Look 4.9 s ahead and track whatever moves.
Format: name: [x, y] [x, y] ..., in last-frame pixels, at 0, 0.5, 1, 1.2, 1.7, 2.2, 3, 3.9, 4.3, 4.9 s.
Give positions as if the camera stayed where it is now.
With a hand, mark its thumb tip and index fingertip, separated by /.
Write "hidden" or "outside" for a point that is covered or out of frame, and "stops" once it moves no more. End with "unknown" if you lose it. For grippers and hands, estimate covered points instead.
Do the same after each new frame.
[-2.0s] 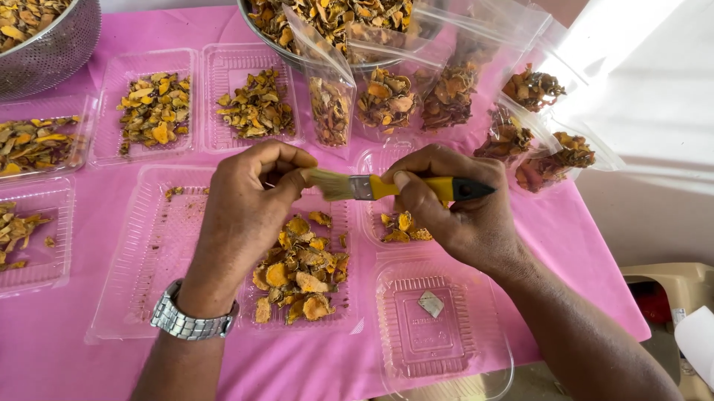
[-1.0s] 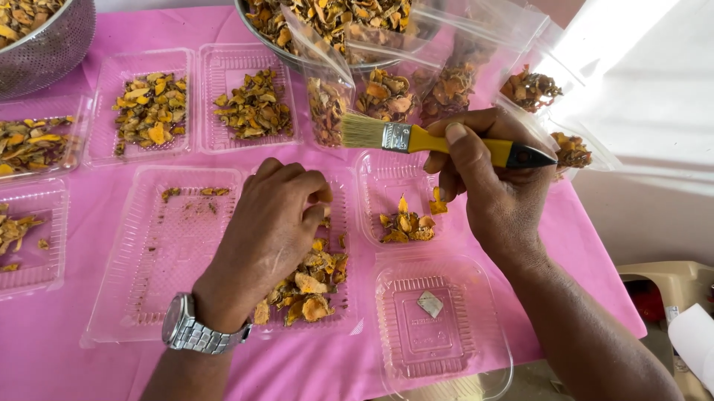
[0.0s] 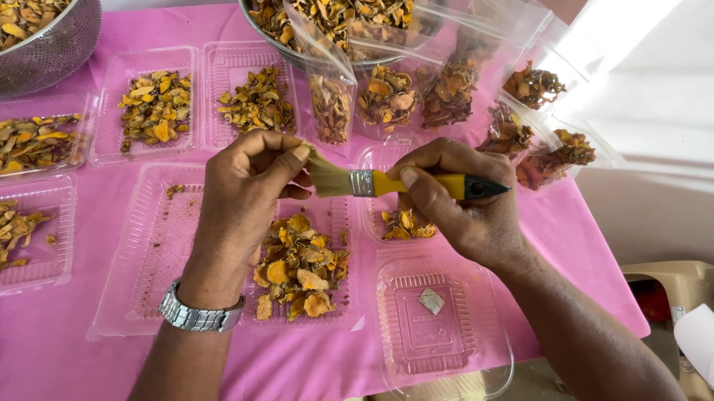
yellow-handled paintbrush: [402, 183] [431, 141] [427, 143] [427, 144] [389, 188] [412, 160] [430, 137] [392, 183] [405, 163] [440, 135]
pale dried turmeric slice: [308, 150] [360, 188] [405, 197] [405, 197] [405, 197] [405, 197] hidden hidden hidden hidden
brown dried turmeric slice: hidden hidden hidden [302, 221] [304, 161] [308, 162] [407, 199] stops
oval dried turmeric slice: hidden hidden hidden hidden [307, 221] [307, 221] [312, 224] [304, 169] [305, 169] [354, 198]
left hand: [306, 155]/[308, 146] [362, 193]/[363, 184] [314, 233]/[307, 221] [293, 219]/[295, 230] [297, 162]/[299, 149] [303, 157]/[302, 144] [316, 223]/[316, 219] [294, 163]/[307, 154] [295, 162]/[307, 152] [344, 189]/[357, 185]
right hand: [407, 171]/[398, 175] [443, 131]/[427, 132] [438, 133]/[422, 133] [435, 133]/[419, 135] [389, 183]/[378, 178] [410, 154]/[398, 154] [447, 122]/[424, 125] [392, 171]/[383, 175] [409, 154]/[393, 159] [455, 114]/[434, 126]

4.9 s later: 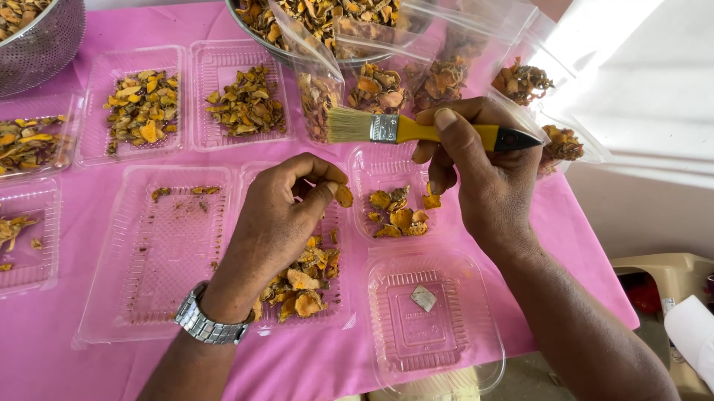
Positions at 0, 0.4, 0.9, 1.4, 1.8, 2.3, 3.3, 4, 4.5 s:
yellow-handled paintbrush: [430, 131] [429, 130] [426, 133] [425, 135] [414, 151] [407, 167] [428, 147] stops
oval dried turmeric slice: [344, 196] [348, 197] [397, 203] [397, 203] [397, 203] [397, 203] [397, 203] [397, 203] hidden
long dried turmeric slice: hidden hidden [313, 240] [301, 241] [298, 174] [297, 164] [337, 192] [413, 207] [413, 207]
small dried turmeric slice: hidden hidden hidden hidden hidden hidden hidden [321, 237] [317, 202]
left hand: [334, 187]/[347, 183] [341, 193]/[354, 182] [305, 256]/[316, 248] [297, 247]/[307, 252] [293, 166]/[302, 153] [292, 154]/[301, 140] [323, 180]/[323, 185] [298, 260]/[321, 248] [311, 200]/[312, 209]
right hand: [444, 110]/[423, 122] [445, 111]/[422, 120] [440, 112]/[418, 120] [438, 114]/[415, 120] [431, 132]/[409, 137] [419, 148]/[405, 159] [444, 126]/[423, 132] [441, 126]/[421, 134] [437, 127]/[418, 136]

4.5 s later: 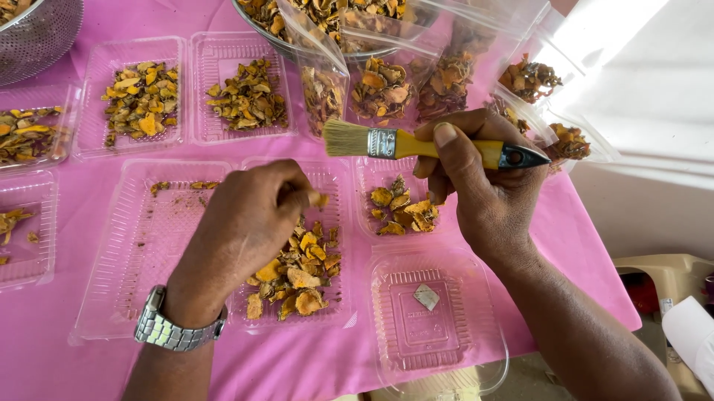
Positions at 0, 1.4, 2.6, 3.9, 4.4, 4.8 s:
yellow-handled paintbrush: [430, 147] [439, 132] [420, 145] [426, 132] [420, 139] [399, 166]
small dried turmeric slice: [319, 200] [436, 194] hidden hidden hidden hidden
thin dried turmeric slice: hidden hidden [311, 173] [437, 200] stops
orange dried turmeric slice: hidden hidden [304, 240] [307, 241] [313, 215] [299, 185]
left hand: [313, 198]/[313, 207] [357, 221]/[361, 172] [313, 176]/[316, 172] [306, 241]/[309, 222] [315, 206]/[316, 218] [301, 172]/[311, 161]
right hand: [444, 125]/[423, 134] [461, 108]/[435, 122] [429, 125]/[411, 137] [445, 111]/[426, 122] [435, 117]/[416, 128] [412, 145]/[398, 156]

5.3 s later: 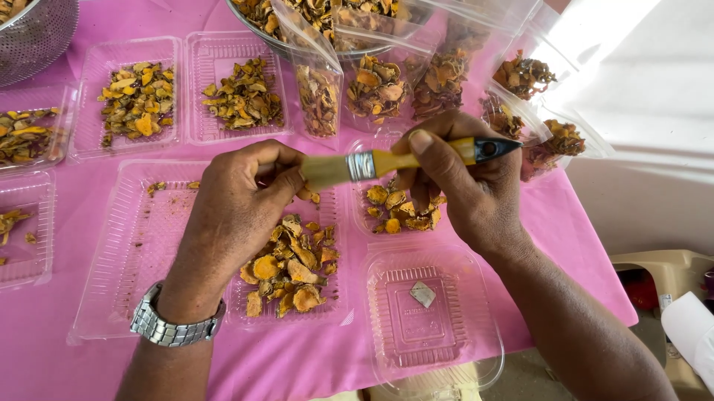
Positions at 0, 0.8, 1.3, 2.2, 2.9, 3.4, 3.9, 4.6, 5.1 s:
yellow-handled paintbrush: [406, 159] [433, 135] [429, 137] [428, 140] [425, 141] [432, 137] [448, 134] [444, 140] [435, 128]
orange dried turmeric slice: [306, 189] [341, 194] [353, 208] [395, 196] [395, 196] hidden hidden hidden hidden
large dried turmeric slice: [301, 272] [301, 272] [301, 272] hidden hidden hidden hidden [323, 258] [324, 132]
left hand: [307, 175]/[315, 171] [343, 191]/[347, 188] [356, 199]/[356, 204] [304, 264]/[316, 260] [295, 256]/[309, 258] [339, 226]/[333, 224] [280, 290]/[317, 258] [300, 273]/[306, 249] [298, 144]/[312, 126]
right hand: [417, 133]/[401, 147] [449, 107]/[431, 125] [443, 111]/[428, 127] [441, 114]/[424, 129] [438, 116]/[421, 130] [444, 116]/[427, 125] [463, 114]/[440, 124] [453, 118]/[437, 136] [454, 123]/[431, 108]

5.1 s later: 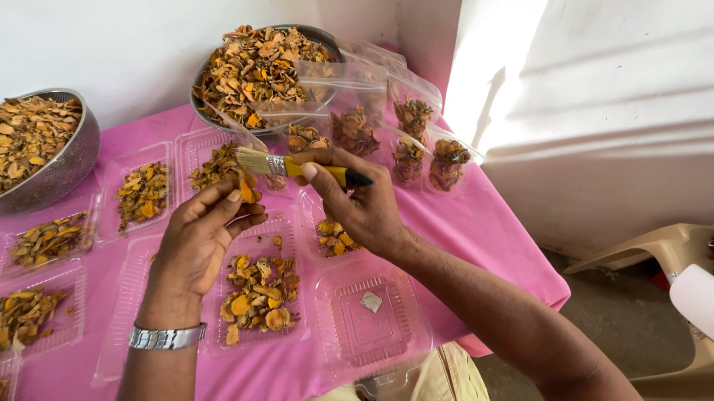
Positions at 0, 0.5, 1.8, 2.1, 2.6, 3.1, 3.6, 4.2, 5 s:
yellow-handled paintbrush: [301, 169] [298, 199] [310, 167] [306, 171] [286, 213] [292, 201] [322, 157] [311, 169] [283, 205]
large dried turmeric slice: [245, 187] [227, 180] hidden hidden hidden hidden hidden hidden hidden
flat dried turmeric slice: hidden hidden hidden [263, 264] [235, 251] [237, 241] [345, 230] [345, 230] hidden
dried turmeric slice: hidden hidden hidden hidden hidden hidden hidden [274, 310] [237, 258]
left hand: [236, 200]/[251, 185] [224, 188]/[240, 175] [249, 289]/[275, 276] [251, 303]/[274, 273] [237, 250]/[245, 238] [235, 246]/[242, 246] [295, 259]/[303, 245] [278, 323]/[280, 312] [241, 259]/[249, 245]
right hand: [310, 164]/[298, 157] [302, 185]/[288, 186] [313, 161]/[309, 159] [309, 166]/[303, 162] [290, 200]/[282, 205] [299, 185]/[291, 194] [327, 147]/[317, 147] [312, 159]/[305, 163] [289, 198]/[280, 202]

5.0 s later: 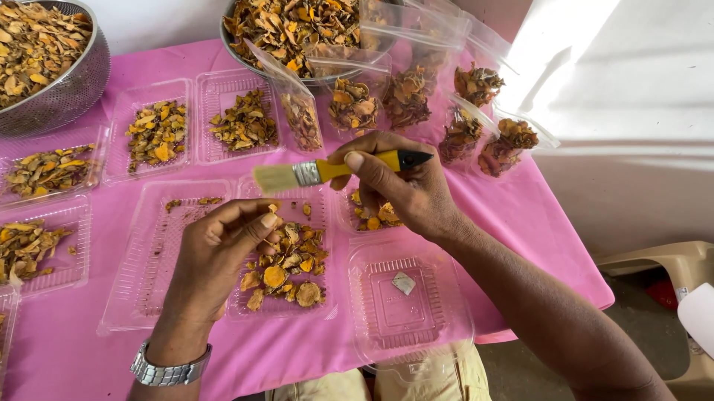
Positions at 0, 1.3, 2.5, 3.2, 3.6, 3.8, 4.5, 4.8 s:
yellow-handled paintbrush: [339, 168] [370, 136] [391, 122] [373, 142] [365, 148] [337, 170] [377, 125] [379, 123]
dried turmeric slice: [272, 221] [376, 196] hidden hidden hidden hidden hidden hidden
dried turmeric slice: hidden [308, 288] [368, 200] hidden hidden hidden hidden hidden
round dried turmeric slice: hidden hidden hidden [286, 278] [272, 253] [254, 228] [351, 189] [395, 212]
left hand: [271, 222]/[279, 207] [310, 298]/[304, 290] [350, 202]/[348, 183] [295, 293]/[286, 263] [272, 263]/[271, 248] [250, 234]/[258, 226] [341, 195]/[346, 193] [308, 211]/[315, 194]
right hand: [350, 160]/[333, 164] [377, 123]/[362, 128] [409, 101]/[386, 113] [379, 123]/[364, 133] [372, 134]/[355, 143] [348, 165]/[330, 163] [387, 113]/[369, 113] [391, 111]/[372, 110]

